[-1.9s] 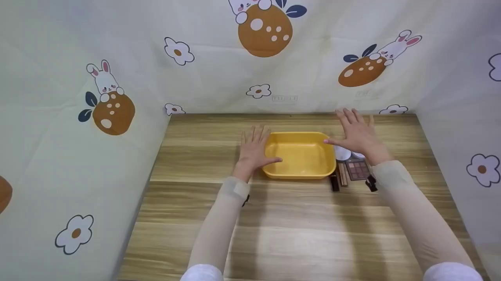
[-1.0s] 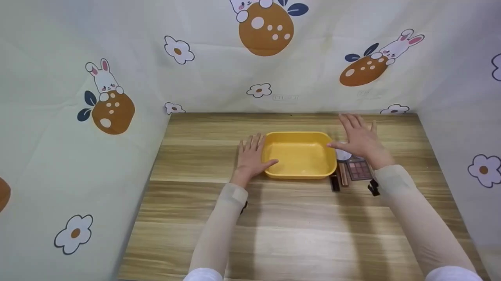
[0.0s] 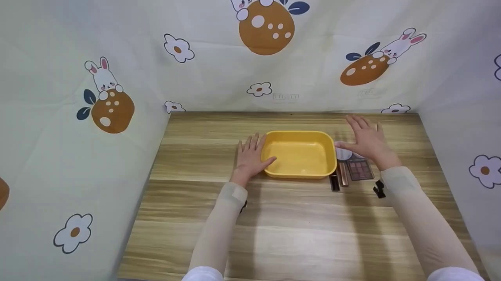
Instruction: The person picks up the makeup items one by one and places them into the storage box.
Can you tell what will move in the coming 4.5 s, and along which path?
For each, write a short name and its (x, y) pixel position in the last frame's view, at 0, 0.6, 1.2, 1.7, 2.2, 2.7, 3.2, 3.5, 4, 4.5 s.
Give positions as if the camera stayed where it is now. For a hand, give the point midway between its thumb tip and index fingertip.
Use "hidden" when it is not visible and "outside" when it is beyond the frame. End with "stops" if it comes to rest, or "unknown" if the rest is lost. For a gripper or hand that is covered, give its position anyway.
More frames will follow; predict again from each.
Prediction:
right hand: (338, 132) (342, 133) (344, 136) (347, 138) (351, 140) (353, 143) (353, 146) (354, 148) stops

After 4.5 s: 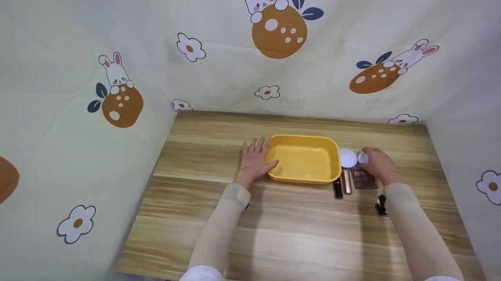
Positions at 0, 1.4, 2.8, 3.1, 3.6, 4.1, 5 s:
small jar with patterned white lid: (365, 158) (356, 143) (303, 145) (297, 147) (292, 150) (285, 151) (279, 151)
right hand: (359, 159) (349, 145) (297, 147) (291, 149) (287, 151) (280, 151) (275, 152)

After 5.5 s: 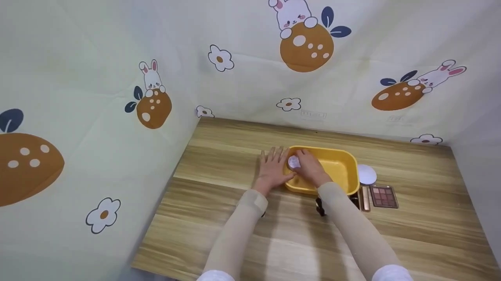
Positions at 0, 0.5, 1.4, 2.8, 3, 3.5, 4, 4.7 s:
right hand: (290, 163) (291, 162) (302, 155) (328, 151) (330, 152) (335, 153) (342, 156) (351, 159)

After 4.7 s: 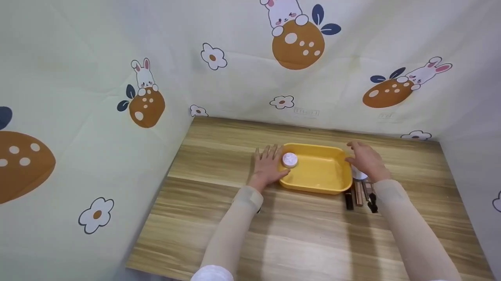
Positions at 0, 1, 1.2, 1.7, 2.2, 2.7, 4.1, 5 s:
round white compact: (359, 173) (359, 173) (359, 173) (359, 173) (359, 168) (359, 167) (358, 165) (356, 152)
right hand: (343, 155) (352, 158) (351, 159) (351, 164) (348, 166) (347, 168) (351, 166) (350, 154)

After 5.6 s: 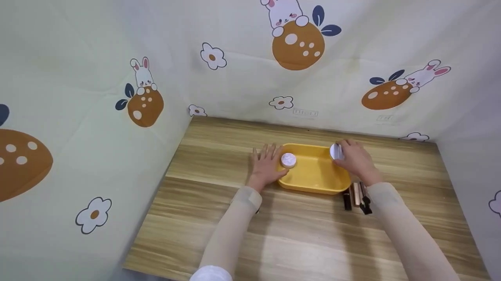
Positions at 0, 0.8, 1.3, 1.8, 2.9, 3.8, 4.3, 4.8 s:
round white compact: (338, 151) (319, 158) (310, 161) (306, 165) stops
right hand: (332, 154) (313, 160) (304, 164) (300, 169) (299, 169) (310, 161) (325, 161) (332, 163)

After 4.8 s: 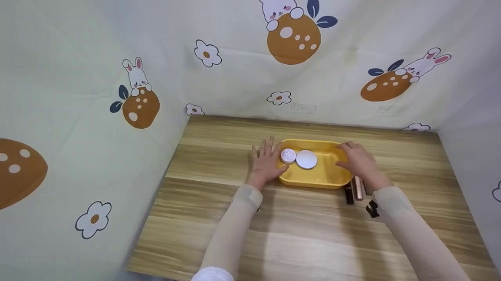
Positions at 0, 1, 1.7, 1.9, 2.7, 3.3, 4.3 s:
right hand: (333, 157) (345, 164) (350, 170) (350, 172) (354, 181) (350, 188) (347, 192)

